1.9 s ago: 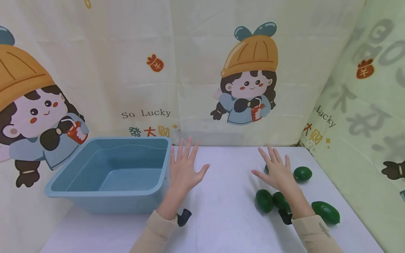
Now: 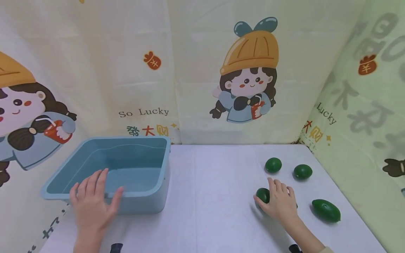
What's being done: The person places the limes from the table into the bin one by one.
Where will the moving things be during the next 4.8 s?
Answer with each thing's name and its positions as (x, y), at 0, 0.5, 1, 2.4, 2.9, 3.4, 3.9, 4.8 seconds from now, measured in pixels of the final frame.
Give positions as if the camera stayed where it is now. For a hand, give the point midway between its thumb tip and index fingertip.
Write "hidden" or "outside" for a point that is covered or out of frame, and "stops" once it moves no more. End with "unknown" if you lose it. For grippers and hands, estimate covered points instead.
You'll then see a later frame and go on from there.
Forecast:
green lime: (263, 197) (263, 197) (263, 197) (263, 199) (264, 198) (263, 196) (260, 188) (247, 172)
left hand: (110, 182) (94, 191) (83, 198) (79, 197) (79, 196) unknown
right hand: (264, 190) (265, 195) (265, 198) (266, 202) (266, 202) (265, 199) (263, 190) (250, 175)

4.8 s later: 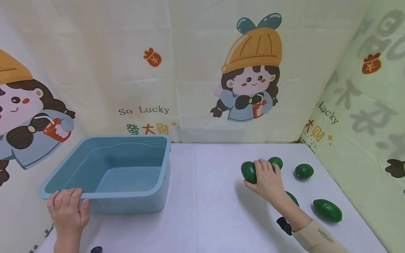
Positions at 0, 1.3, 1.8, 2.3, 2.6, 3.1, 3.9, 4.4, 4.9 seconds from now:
green lime: (249, 172) (223, 158) (214, 153) (204, 146) (198, 145) (189, 145) (164, 151) (152, 159) (142, 165)
right hand: (251, 175) (224, 160) (214, 154) (204, 148) (198, 146) (188, 146) (163, 153) (150, 161) (142, 167)

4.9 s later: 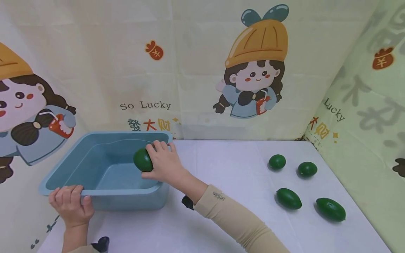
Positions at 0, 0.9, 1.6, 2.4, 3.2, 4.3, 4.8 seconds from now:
green lime: (143, 160) (141, 165) (154, 181) stops
right hand: (142, 163) (139, 169) (139, 166) (155, 153) (182, 160) (227, 173) (246, 177)

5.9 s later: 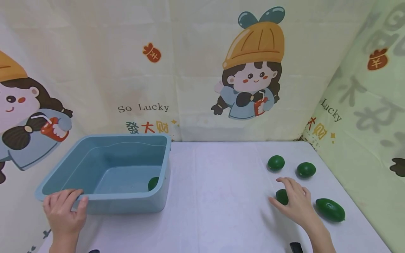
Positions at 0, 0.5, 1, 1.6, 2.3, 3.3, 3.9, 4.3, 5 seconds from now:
right hand: (275, 191) (283, 196) (290, 200) (294, 202) (294, 203) (292, 203) (292, 204) (291, 204) (290, 200)

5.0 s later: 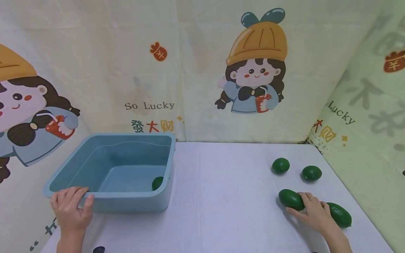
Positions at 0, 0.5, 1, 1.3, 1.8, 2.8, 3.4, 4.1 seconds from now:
green lime: (292, 200) (290, 194) (283, 185) (276, 179) (265, 175) (245, 162) (233, 156) (219, 151)
left hand: (85, 193) (84, 190) (83, 187) stops
right hand: (295, 204) (293, 198) (286, 190) (278, 184) (268, 178) (247, 167) (234, 160) (220, 154)

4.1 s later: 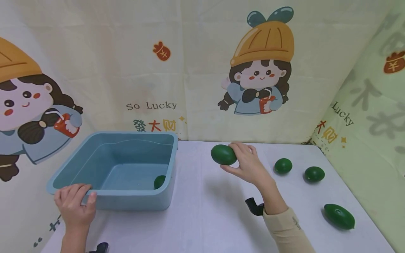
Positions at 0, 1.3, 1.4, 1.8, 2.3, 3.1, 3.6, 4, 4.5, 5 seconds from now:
green lime: (224, 155) (188, 150) (186, 149) (176, 149) (162, 153) (146, 159) (105, 184) stops
right hand: (225, 159) (189, 154) (186, 153) (176, 152) (163, 155) (147, 161) (143, 163) (144, 164) (147, 163) (158, 160)

